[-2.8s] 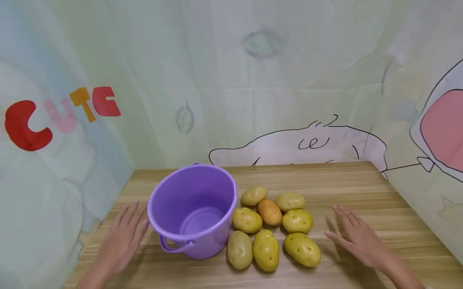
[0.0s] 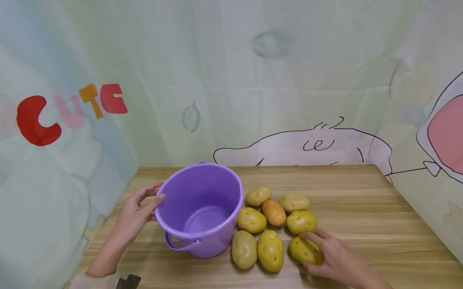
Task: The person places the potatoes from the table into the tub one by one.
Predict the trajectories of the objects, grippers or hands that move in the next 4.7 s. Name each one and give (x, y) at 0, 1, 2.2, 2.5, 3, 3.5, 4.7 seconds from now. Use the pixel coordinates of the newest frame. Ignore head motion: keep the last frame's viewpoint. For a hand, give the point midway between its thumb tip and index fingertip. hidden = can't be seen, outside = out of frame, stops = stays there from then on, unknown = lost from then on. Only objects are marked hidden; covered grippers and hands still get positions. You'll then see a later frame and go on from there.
large yellow potato with dark spots: (306, 251) (303, 231) (262, 191) (245, 187) (229, 187) (221, 193) (198, 229)
right hand: (291, 247) (290, 228) (249, 189) (232, 186) (216, 187) (208, 194) (234, 186)

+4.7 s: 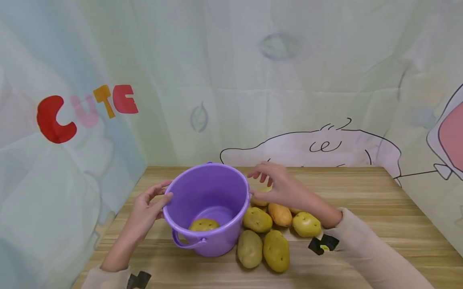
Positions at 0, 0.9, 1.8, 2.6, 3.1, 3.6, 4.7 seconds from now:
pale tan potato: (299, 203) (299, 203) (299, 203) (299, 202) (297, 198) (295, 190) (261, 177)
right hand: (240, 185) (272, 186) (284, 197) (282, 202) (282, 195) (280, 189) (244, 177)

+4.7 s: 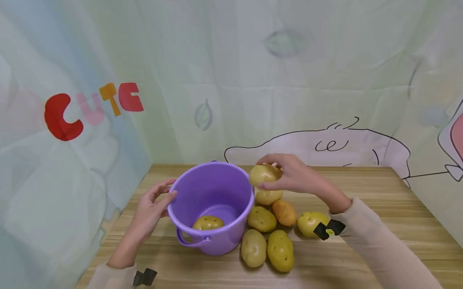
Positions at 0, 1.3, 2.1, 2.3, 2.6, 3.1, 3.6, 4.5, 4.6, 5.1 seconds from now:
pale tan potato: (265, 177) (233, 187) (227, 196) (230, 219) stops
right hand: (249, 176) (218, 187) (213, 195) (214, 193) (216, 189) (224, 187) (234, 186) (251, 191) (254, 193) (266, 197)

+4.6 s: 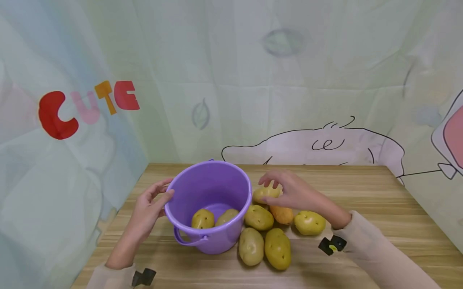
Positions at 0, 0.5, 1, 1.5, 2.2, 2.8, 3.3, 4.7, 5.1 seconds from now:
yellow potato with dark spots: (310, 222) (310, 222) (310, 222) (310, 222) (308, 220) (308, 221) (309, 221) (299, 196) (290, 186)
right hand: (251, 191) (263, 196) (277, 207) (288, 216) (291, 223) (290, 223) (292, 223) (283, 199) (274, 189)

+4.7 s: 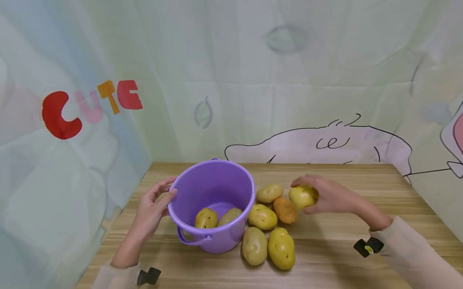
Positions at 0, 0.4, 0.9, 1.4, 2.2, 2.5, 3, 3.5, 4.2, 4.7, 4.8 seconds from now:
yellow potato with dark spots: (304, 197) (295, 186) (277, 180) (253, 183) (236, 191) (234, 192) (216, 207) stops
right hand: (287, 198) (277, 188) (259, 184) (237, 186) (220, 194) (219, 194) (219, 191) (225, 187) (235, 187) (245, 190) (247, 190)

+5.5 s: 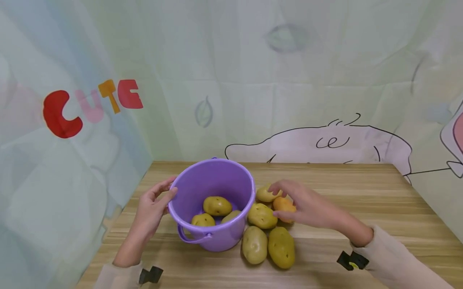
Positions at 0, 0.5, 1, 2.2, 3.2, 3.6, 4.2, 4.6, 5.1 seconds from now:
long yellow potato with dark spots: (281, 247) (281, 247) (281, 247) (281, 248) (283, 247) (284, 242) (287, 232) (288, 224) (288, 216)
right hand: (262, 202) (265, 218) (266, 227) (263, 248) (265, 248) (266, 242) (271, 231) (271, 223) (271, 217)

